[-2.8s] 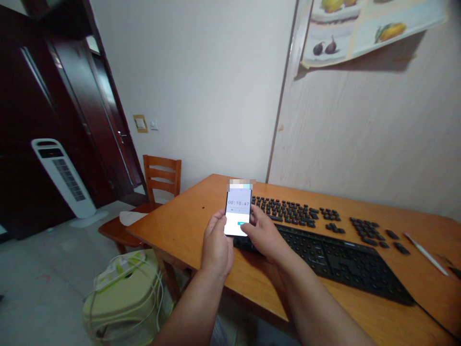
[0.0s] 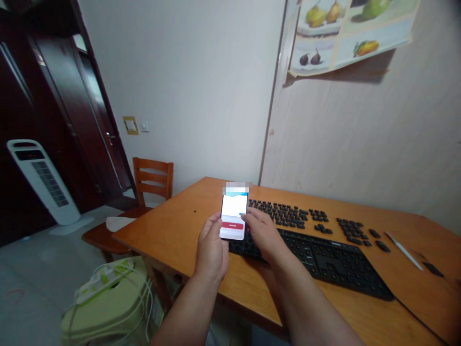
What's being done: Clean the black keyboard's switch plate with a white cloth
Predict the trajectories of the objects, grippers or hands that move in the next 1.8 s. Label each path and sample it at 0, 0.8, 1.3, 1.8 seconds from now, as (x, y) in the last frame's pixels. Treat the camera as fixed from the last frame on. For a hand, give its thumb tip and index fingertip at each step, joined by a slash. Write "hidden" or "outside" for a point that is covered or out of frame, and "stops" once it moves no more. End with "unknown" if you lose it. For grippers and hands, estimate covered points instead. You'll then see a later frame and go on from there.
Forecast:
smartphone: (234, 213) (233, 213) (231, 214) (223, 216)
left hand: (224, 219)/(223, 214) (224, 219)/(223, 214) (221, 219)/(222, 214) (213, 221)/(213, 217)
right hand: (242, 216)/(236, 218) (242, 213)/(235, 213) (241, 214)/(234, 217) (234, 219)/(225, 219)

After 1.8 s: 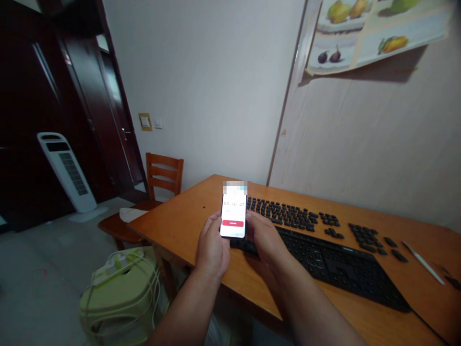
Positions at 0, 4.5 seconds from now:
smartphone: (233, 212) (136, 296)
left hand: (224, 217)/(224, 213) (109, 310)/(127, 299)
right hand: (244, 216)/(235, 216) (163, 267)/(159, 234)

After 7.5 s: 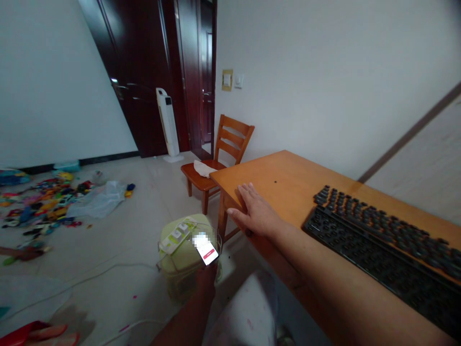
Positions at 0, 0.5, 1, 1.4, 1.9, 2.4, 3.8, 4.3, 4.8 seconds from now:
right hand: (230, 212)/(238, 188) (233, 208)/(241, 188) (278, 211)/(281, 188) (434, 228)/(436, 200) unknown

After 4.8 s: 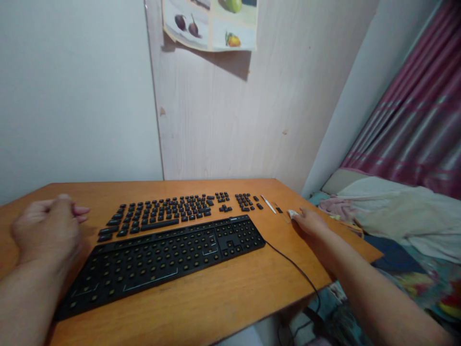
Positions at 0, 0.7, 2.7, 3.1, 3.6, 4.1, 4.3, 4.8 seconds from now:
white cloth: (295, 215) (278, 201) hidden (187, 229) (147, 231) (102, 246) (101, 252) (138, 244)
left hand: (75, 203)/(85, 208) (96, 193)/(99, 202) (107, 228)/(106, 233) (99, 247)/(100, 249) (93, 261)/(101, 256) (90, 268)/(98, 261) (92, 268)/(98, 261) (89, 267)/(101, 258)
right hand: (293, 215)/(296, 211) (279, 198)/(279, 202) unknown

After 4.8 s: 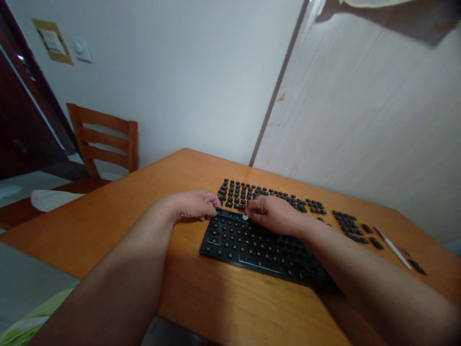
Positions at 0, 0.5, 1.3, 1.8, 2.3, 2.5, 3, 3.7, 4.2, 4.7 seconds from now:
white cloth: (246, 217) (269, 218) (228, 218) (254, 224) (276, 230) (284, 232) (294, 228) (309, 235) (316, 228) (334, 235)
left hand: (212, 218)/(218, 215) (214, 217)/(218, 215) (212, 218)/(217, 215) (215, 216)/(217, 213) (219, 214)/(217, 212) (220, 214)/(216, 211) (247, 202)/(238, 201) (268, 222)/(263, 218) (266, 224)/(260, 221) (266, 225)/(260, 222)
right hand: (253, 216)/(247, 218) (273, 218)/(270, 220) (234, 216)/(229, 219) (262, 225)/(255, 226) (284, 232)/(277, 232) (292, 234)/(284, 233) (303, 229)/(296, 229) (315, 238)/(311, 239) (325, 231)/(318, 231) (339, 237)/(335, 238)

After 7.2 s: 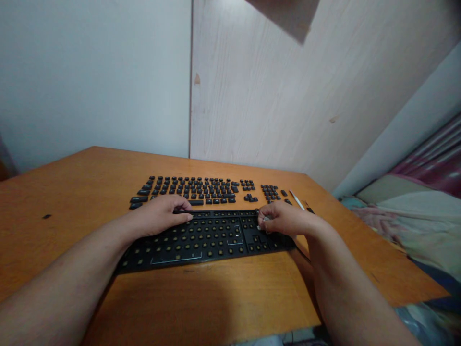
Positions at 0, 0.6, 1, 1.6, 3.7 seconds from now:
white cloth: (261, 225) (252, 230) (240, 218) (238, 218) hidden
left hand: (192, 217)/(190, 216) (193, 217)/(191, 216) (193, 218)/(191, 217) (193, 218)/(191, 217) (177, 215)/(175, 218)
right hand: (267, 228)/(265, 229) (261, 234)/(257, 235) (246, 219)/(243, 219) (244, 220)/(241, 219) unknown

